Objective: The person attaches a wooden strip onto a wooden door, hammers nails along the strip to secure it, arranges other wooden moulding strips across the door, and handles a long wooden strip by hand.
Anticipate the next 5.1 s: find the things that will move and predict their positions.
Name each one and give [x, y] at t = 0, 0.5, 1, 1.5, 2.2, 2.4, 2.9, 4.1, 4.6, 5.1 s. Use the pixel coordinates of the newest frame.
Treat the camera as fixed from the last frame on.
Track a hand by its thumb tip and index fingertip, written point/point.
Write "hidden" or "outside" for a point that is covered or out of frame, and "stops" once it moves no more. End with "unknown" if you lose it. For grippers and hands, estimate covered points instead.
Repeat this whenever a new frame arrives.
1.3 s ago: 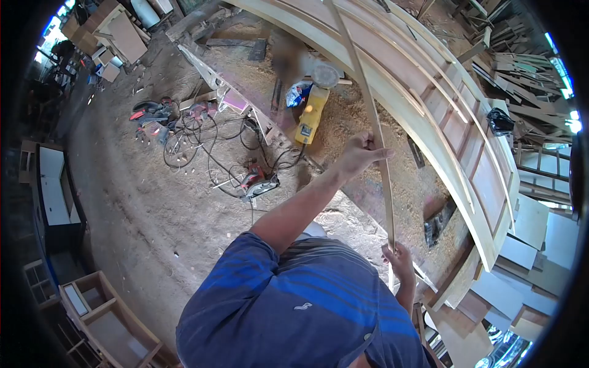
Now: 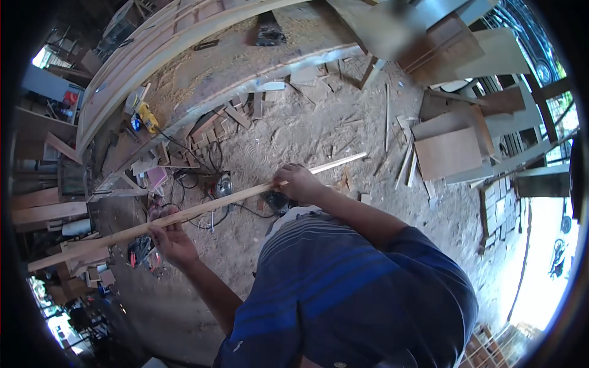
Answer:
long wooden moulding strip: [214, 204] [175, 303] [297, 313] [342, 312] [338, 291] [335, 269] [390, 111] [467, 7] outside outside
left hand: [151, 230]/[154, 213] [191, 310]/[191, 298] [292, 319]/[286, 311] [323, 306]/[317, 300] [308, 288]/[306, 282] [312, 277]/[309, 272] [365, 196]/[357, 193] [436, 32]/[435, 30] [450, 21]/[447, 19] outside
right hand: [277, 188]/[276, 181] [312, 256]/[311, 244] [388, 237]/[391, 210] [473, 271]/[438, 256] [401, 357]/[374, 338] [360, 356]/[356, 314] [385, 190]/[377, 167] [452, 6]/[450, 1] outside outside

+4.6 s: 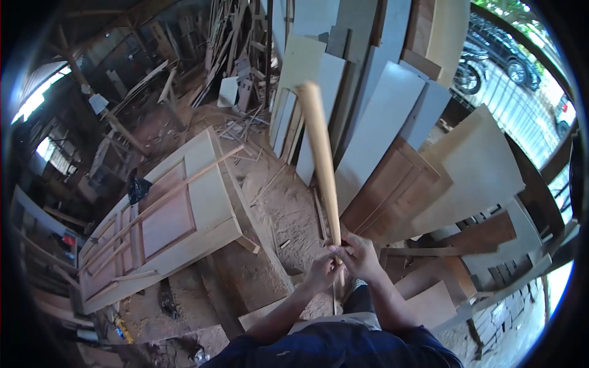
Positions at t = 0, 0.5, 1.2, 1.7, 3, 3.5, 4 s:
long wooden moulding strip: [327, 184] [202, 158] [194, 74] [212, 57] [160, 85] [139, 122] [123, 134]
left hand: [343, 265]/[340, 257] [303, 192]/[297, 186] [218, 84]/[218, 83] [214, 69]/[213, 69] [170, 80]/[169, 82] [158, 98]/[157, 101] [131, 113]/[131, 115]
right hand: [330, 250]/[333, 240] [313, 201]/[306, 180] [233, 114]/[233, 115] [226, 99]/[227, 98] [187, 90]/[186, 92] [174, 105]/[173, 107] [152, 117]/[152, 120]

